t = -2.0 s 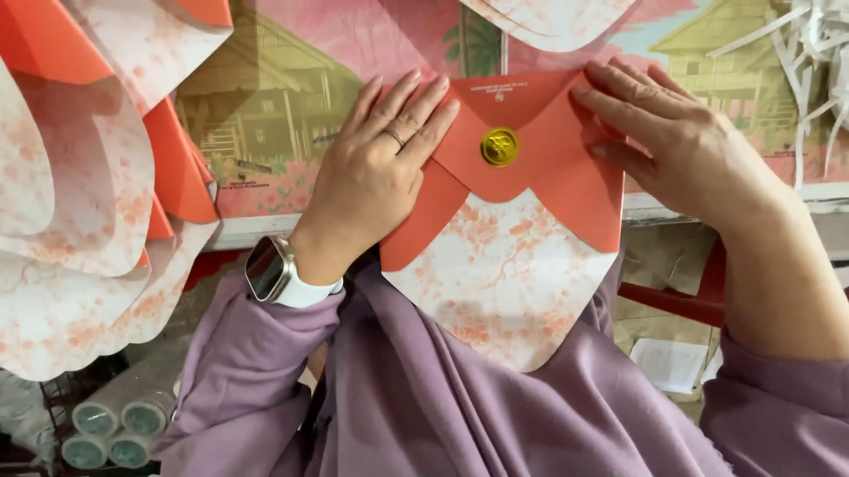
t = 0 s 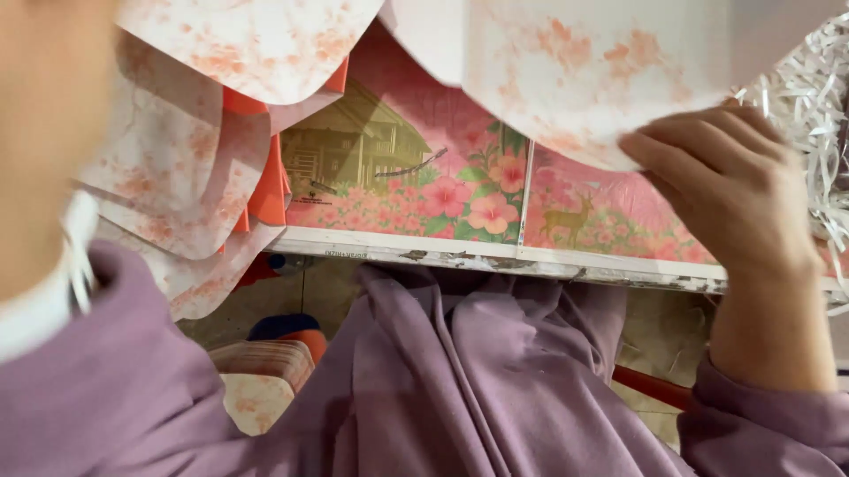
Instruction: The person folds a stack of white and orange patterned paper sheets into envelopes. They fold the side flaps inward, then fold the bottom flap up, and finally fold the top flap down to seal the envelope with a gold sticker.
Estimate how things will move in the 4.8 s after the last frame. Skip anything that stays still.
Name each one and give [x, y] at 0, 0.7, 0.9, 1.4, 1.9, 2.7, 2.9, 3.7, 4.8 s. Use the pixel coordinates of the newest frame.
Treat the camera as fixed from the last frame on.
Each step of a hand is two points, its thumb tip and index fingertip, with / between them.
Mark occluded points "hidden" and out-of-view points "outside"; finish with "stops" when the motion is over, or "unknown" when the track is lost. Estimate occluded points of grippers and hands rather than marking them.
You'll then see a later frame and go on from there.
orange and white floral paper envelope: [604, 53] [527, 260] [523, 258] [520, 259] [531, 236] [533, 231] [532, 229] [529, 233] [518, 252]
left hand: [287, 151]/[249, 29] [432, 204]/[449, 176] [428, 188]/[437, 187] [421, 192]/[437, 182] [445, 161]/[447, 155] [460, 206]/[445, 149] [453, 203]/[450, 156] [433, 172]/[431, 143] [425, 213]/[420, 183]
right hand: [632, 146]/[629, 152] [653, 230]/[652, 204] [657, 200]/[648, 180] [660, 188]/[648, 181] [700, 233]/[715, 198] [620, 215]/[623, 183] [616, 213]/[618, 184] [612, 189]/[618, 159] [526, 165]/[518, 137]

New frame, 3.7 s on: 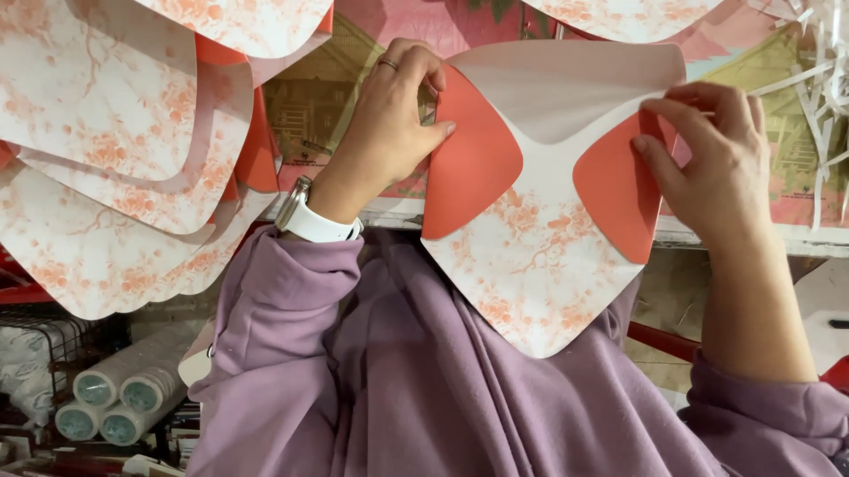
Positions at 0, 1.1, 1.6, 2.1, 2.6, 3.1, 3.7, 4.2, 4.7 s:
orange and white floral paper envelope: [547, 192] [534, 209] [545, 204] [543, 211] [534, 226] [536, 213] [526, 224] [460, 174] outside
left hand: [440, 125]/[437, 91] [432, 173]/[426, 139] [442, 169]/[448, 92] [444, 173]/[475, 87] [486, 181]/[541, 150] [485, 172]/[536, 155] [449, 232]/[457, 184] [344, 222]/[344, 160] outside
right hand: [644, 139]/[654, 103] [546, 113]/[537, 81] [733, 144]/[736, 131] [650, 186]/[644, 172] [637, 174]/[638, 171] [614, 155]/[587, 127] [562, 218]/[551, 195] [641, 194]/[690, 135] outside

